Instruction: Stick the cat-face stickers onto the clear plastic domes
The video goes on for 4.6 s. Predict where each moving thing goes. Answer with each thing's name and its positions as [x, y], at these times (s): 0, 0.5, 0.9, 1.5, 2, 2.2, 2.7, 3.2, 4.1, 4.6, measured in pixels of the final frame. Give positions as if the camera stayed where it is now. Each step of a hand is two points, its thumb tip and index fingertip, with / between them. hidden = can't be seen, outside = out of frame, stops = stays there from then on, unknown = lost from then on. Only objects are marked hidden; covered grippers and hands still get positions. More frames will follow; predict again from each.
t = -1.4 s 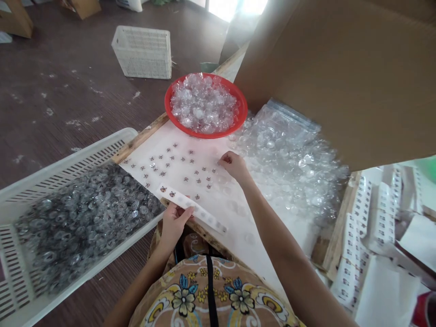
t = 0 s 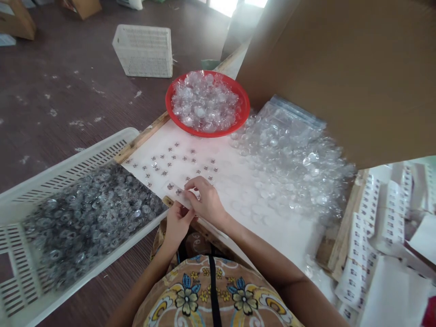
white cat-face sticker strip: [185, 198] [196, 210] [196, 208] [196, 209] [183, 201] [180, 199] [174, 195] [171, 194] [196, 210] [194, 211]
right hand: [185, 192]/[183, 191] [205, 175]/[206, 177] [232, 163]/[234, 165] [223, 165]/[222, 164] [174, 186]/[174, 187] [174, 188]/[173, 186] [173, 190]/[172, 191] [173, 189]/[171, 194] [217, 150]/[218, 150] [204, 160]/[201, 151]

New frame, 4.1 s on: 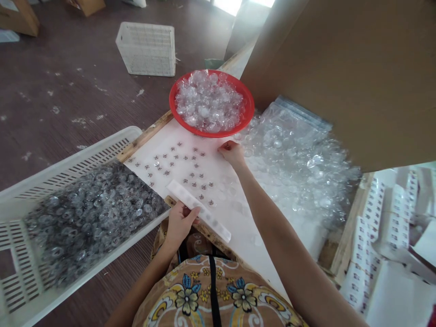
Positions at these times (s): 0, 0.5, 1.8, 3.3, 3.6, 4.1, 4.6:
white cat-face sticker strip: [199, 210] [197, 212] [206, 227] [415, 311] [418, 305] [420, 304] outside
white cat-face sticker strip: hidden hidden hidden [224, 200] [223, 204] [208, 216] [212, 226]
left hand: [200, 208]/[196, 204] [198, 210]/[195, 206] [191, 210]/[187, 206] [231, 206]/[222, 195] [231, 210]/[221, 199] [215, 220]/[206, 207] [219, 231]/[208, 216]
right hand: [221, 149]/[221, 150] [207, 160]/[205, 151] [195, 192]/[191, 186] [404, 304]/[414, 310] [393, 300]/[398, 298] [395, 300]/[404, 296] [362, 288]/[363, 275]

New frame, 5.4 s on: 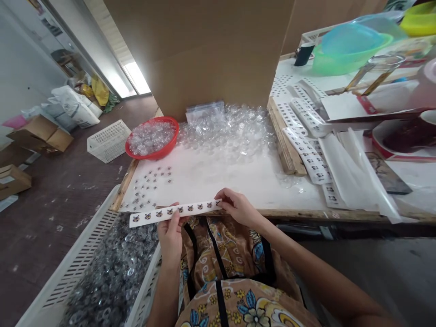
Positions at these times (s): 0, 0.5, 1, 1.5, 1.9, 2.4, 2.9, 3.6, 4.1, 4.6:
white cat-face sticker strip: [176, 212] [178, 215] [177, 217] [172, 220] [173, 219] [174, 221] [173, 222] [163, 219] [161, 209] [162, 207]
left hand: [177, 211]/[176, 206] [182, 213]/[181, 209] [182, 217]/[181, 213] [188, 218]/[183, 210] [193, 216]/[189, 212] [194, 217]/[191, 211] [192, 219]/[189, 212] [179, 212]/[179, 209] [180, 204]/[179, 203] [179, 202]/[179, 201]
right hand: [220, 203]/[217, 200] [220, 204]/[217, 202] [220, 204]/[217, 202] [214, 211]/[215, 208] [217, 211]/[214, 209] [220, 212]/[218, 212] [216, 212]/[215, 214] [203, 199]/[202, 205] [194, 179]/[196, 179] [197, 183]/[195, 185]

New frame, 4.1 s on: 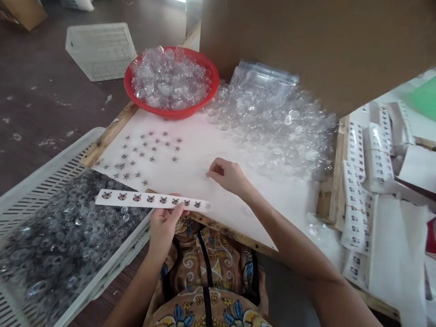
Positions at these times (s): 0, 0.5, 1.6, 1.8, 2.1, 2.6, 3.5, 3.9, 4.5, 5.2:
white cat-face sticker strip: [154, 200] [156, 196] [149, 187] [150, 187] [151, 187] [166, 180] [171, 180] [170, 182] [175, 183] [181, 184]
left hand: [184, 204]/[180, 198] [182, 201]/[180, 195] [184, 188]/[181, 185] [184, 188]/[182, 185] [185, 188]/[183, 185] [190, 183]/[194, 181] [191, 186]/[193, 176] [183, 184]/[192, 178] [185, 184]/[182, 171] [184, 185]/[190, 190]
right hand: [210, 174]/[213, 175] [209, 177]/[206, 178] [209, 163]/[211, 164] [207, 167]/[206, 168] [204, 167]/[197, 164] [211, 172]/[210, 175] [202, 178]/[198, 178] [213, 156]/[215, 157] [207, 163]/[202, 158] [225, 149]/[227, 150]

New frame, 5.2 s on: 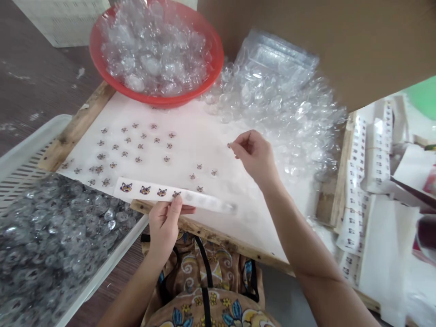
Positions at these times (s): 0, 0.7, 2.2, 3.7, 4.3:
white cat-face sticker strip: [175, 195] [179, 198] [191, 205] [189, 202] [191, 207]
clear dome with cat-face sticker: hidden [213, 154] [202, 146] stops
left hand: [179, 199]/[186, 202] [185, 198]/[176, 180] [180, 205]/[190, 202] [197, 209]/[194, 209] [199, 212]/[199, 211]
right hand: [229, 150]/[231, 152] [218, 155]/[210, 154] [232, 167]/[235, 170] [199, 202]/[193, 209] [241, 175]/[242, 177]

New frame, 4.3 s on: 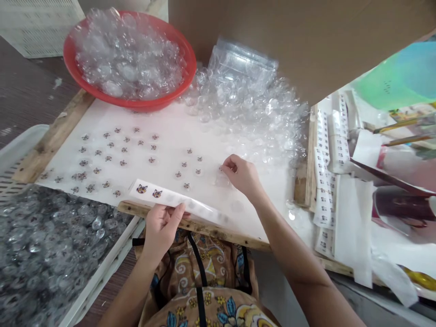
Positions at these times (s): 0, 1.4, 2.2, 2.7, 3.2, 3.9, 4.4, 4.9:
clear dome with cat-face sticker: hidden hidden hidden hidden hidden hidden [226, 182] [209, 178]
right hand: [224, 168]/[225, 170] [193, 177]/[195, 180] [208, 176]/[205, 180] [201, 185]/[199, 170] [152, 184]/[139, 156] [197, 174]/[200, 179] [228, 180]/[231, 183] [211, 180]/[209, 167]

